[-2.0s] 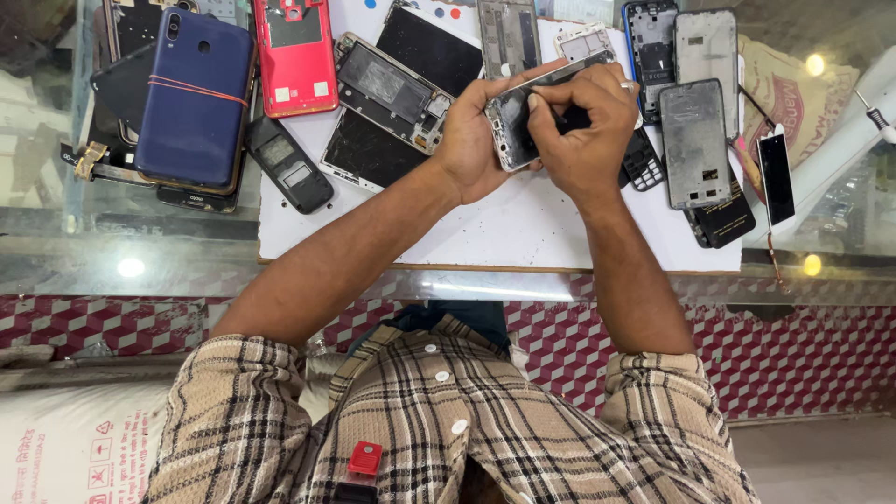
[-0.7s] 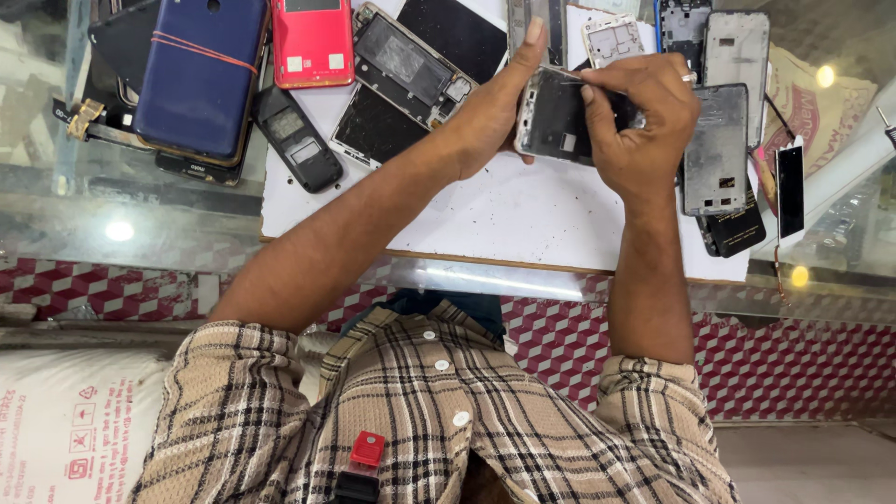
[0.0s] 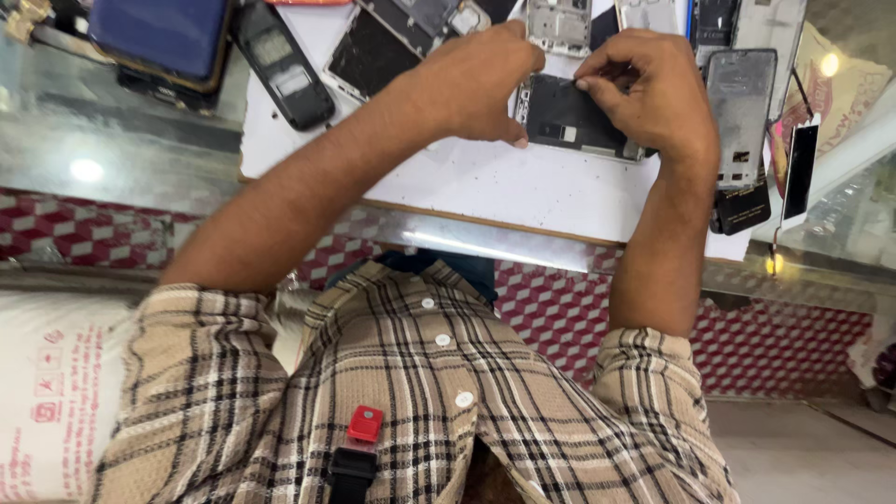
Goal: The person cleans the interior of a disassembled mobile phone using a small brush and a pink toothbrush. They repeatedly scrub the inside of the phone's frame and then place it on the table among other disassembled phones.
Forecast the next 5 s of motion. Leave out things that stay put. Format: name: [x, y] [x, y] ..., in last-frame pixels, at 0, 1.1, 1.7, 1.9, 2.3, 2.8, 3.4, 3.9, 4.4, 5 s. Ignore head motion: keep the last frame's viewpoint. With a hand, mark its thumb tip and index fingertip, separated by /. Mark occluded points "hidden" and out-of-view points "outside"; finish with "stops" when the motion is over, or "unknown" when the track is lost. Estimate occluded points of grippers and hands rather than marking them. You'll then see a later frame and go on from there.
phone frame with black inner panel: [578, 118] [571, 125] [571, 134] [571, 131] [568, 130] [564, 129] [568, 129] stops
left hand: [519, 144]/[532, 64] [519, 155]/[527, 79] [525, 160]/[540, 81] [526, 153]/[532, 80] [519, 155]/[526, 86] [520, 158]/[529, 87] [520, 162]/[530, 83] [522, 163]/[532, 80] [519, 161]/[540, 65] [516, 148]/[528, 75]
right hand: [584, 86]/[586, 70] [552, 120]/[556, 114] [568, 100]/[568, 99] [570, 111]/[568, 104] [539, 142]/[545, 136] [542, 129]/[554, 127] [545, 132]/[555, 130] [549, 138]/[553, 136] [558, 130]/[555, 121] [534, 126]/[544, 124]

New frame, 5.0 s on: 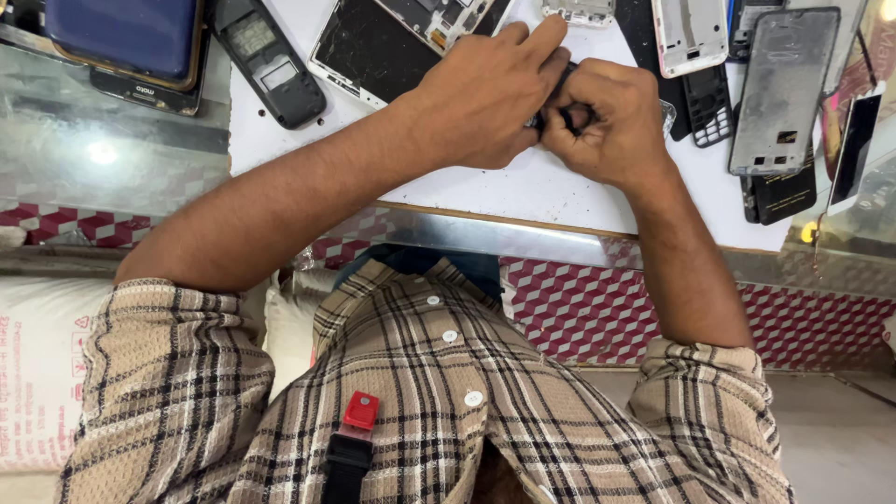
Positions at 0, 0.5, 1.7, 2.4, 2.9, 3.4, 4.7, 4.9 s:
phone frame with black inner panel: [588, 112] [585, 110] [562, 136] [554, 143] [563, 133] [563, 123] [565, 132] [570, 138]
small thin metal tool: hidden hidden [593, 38] [566, 43] [544, 63] [525, 81] hidden hidden
left hand: [527, 134]/[544, 54] [531, 129]/[545, 52] [503, 148]/[554, 50] [495, 148]/[547, 43] [503, 158]/[549, 27] [510, 144]/[563, 7] [509, 146]/[571, 17] [514, 150]/[577, 29]
right hand: [548, 111]/[559, 109] [546, 119]/[558, 113] [594, 37]/[604, 30] [585, 41]/[588, 32] [568, 87]/[573, 74] [538, 78]/[545, 69] [546, 79]/[553, 67] [542, 80]/[552, 65]

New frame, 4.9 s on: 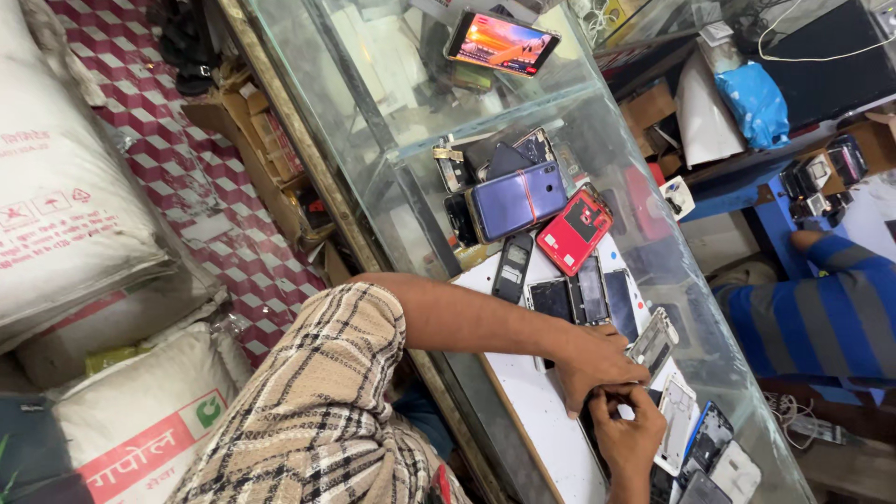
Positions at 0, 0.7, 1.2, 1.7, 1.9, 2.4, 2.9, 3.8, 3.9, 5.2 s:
small thin metal tool: hidden hidden hidden [617, 388] [625, 387] [646, 383] [640, 388] [658, 405] [673, 409] hidden
left hand: [565, 414]/[637, 385] [564, 415]/[643, 388] [562, 414]/[649, 384] [566, 410]/[643, 375] [567, 417]/[640, 377] [648, 269]/[662, 238] [627, 396]/[628, 382] [640, 391]/[636, 379] [643, 391]/[635, 377] [552, 436]/[609, 395]
right hand: [599, 392]/[608, 390] [596, 395]/[604, 394] [593, 399]/[600, 397] [624, 397]/[630, 390] [690, 414]/[687, 421] [654, 393]/[661, 387] [646, 402]/[659, 395] [666, 410]/[665, 413] [684, 416]/[681, 420] [633, 412]/[643, 398]

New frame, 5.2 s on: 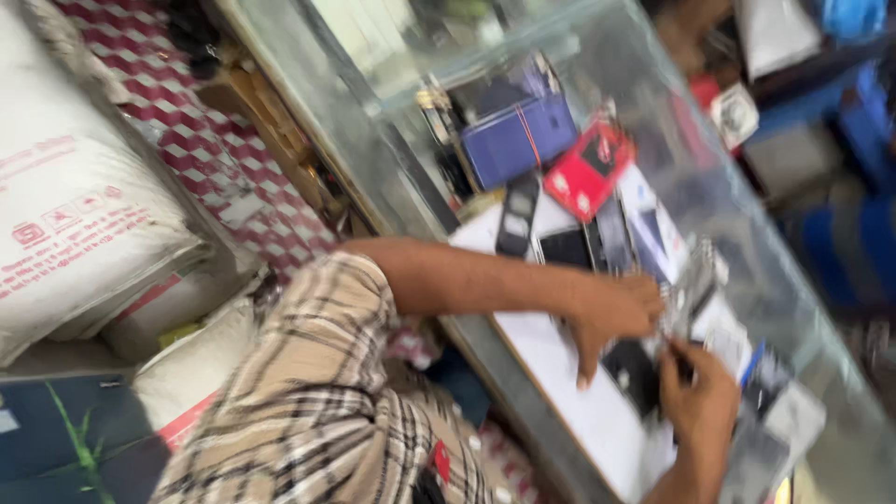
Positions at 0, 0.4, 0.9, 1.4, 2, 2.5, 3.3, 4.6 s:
phone frame with black inner panel: [633, 374] [625, 368] [621, 373] [625, 367] [627, 364] [618, 362] [615, 370] [643, 364]
left hand: [572, 380]/[634, 332] [575, 367]/[621, 317] [572, 366]/[617, 321] [574, 362]/[623, 316] [584, 365]/[635, 329] [577, 359]/[637, 317] [572, 356]/[608, 331] [605, 370]/[599, 336]
right hand: [663, 347]/[674, 332] [638, 347]/[644, 341] [622, 345]/[629, 345] [624, 341]/[632, 345] [627, 340]/[637, 341] [611, 330]/[621, 327] [613, 335]/[619, 330] [680, 428]/[690, 428]

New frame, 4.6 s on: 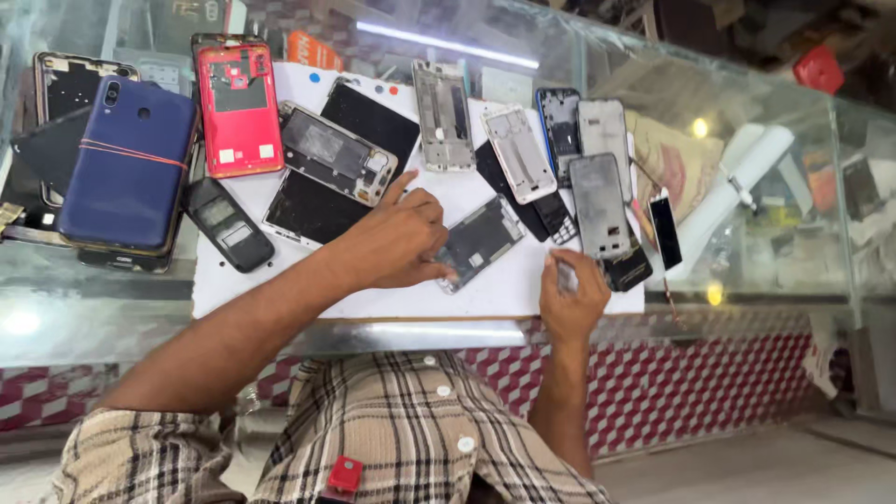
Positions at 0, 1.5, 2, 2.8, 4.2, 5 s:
phone frame with black inner panel: [477, 244] [494, 273] [497, 288] [492, 291] [489, 300] [489, 303]
small thin metal tool: hidden [528, 278] [464, 289] [462, 281] [457, 278] [454, 283]
left hand: [444, 284]/[418, 260] [464, 348]/[451, 254] [448, 333]/[465, 249] [445, 333]/[463, 242] stops
right hand: [551, 262]/[557, 256] [536, 283]/[541, 279] [473, 293]/[475, 283] [472, 284]/[471, 273] [468, 284]/[466, 277] [466, 288]/[467, 284]

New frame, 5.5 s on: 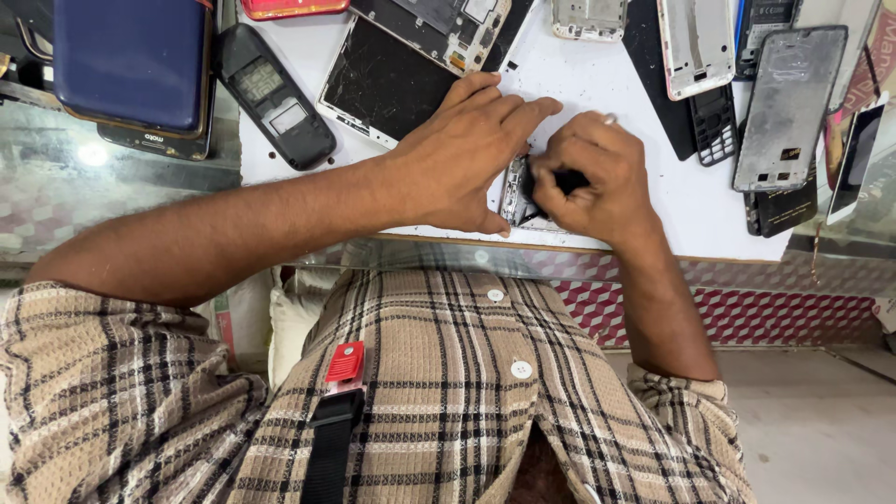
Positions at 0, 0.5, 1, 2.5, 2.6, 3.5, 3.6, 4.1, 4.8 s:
phone frame with black inner panel: [568, 196] [568, 195] [562, 194] [543, 209] [542, 203] [545, 203] [552, 203] [552, 201] [556, 193]
small thin metal tool: [526, 162] [527, 160] hidden [594, 140] [603, 129] [687, 95] [697, 88] [682, 79] [621, 135]
left hand: [501, 231]/[551, 97] [499, 229]/[549, 99] [497, 230]/[553, 102] [492, 244]/[541, 147] [485, 237]/[532, 150] [495, 216]/[487, 165] [497, 214]/[484, 164] [486, 239]/[494, 164] [498, 196]/[501, 177]
right hand: [539, 170]/[548, 169] [538, 167]/[542, 160] [532, 189]/[539, 186] [600, 140]/[604, 135] [603, 130]/[609, 127] [696, 99]/[704, 93] [697, 91]/[704, 86] [683, 89]/[693, 74] [647, 122]/[657, 104]

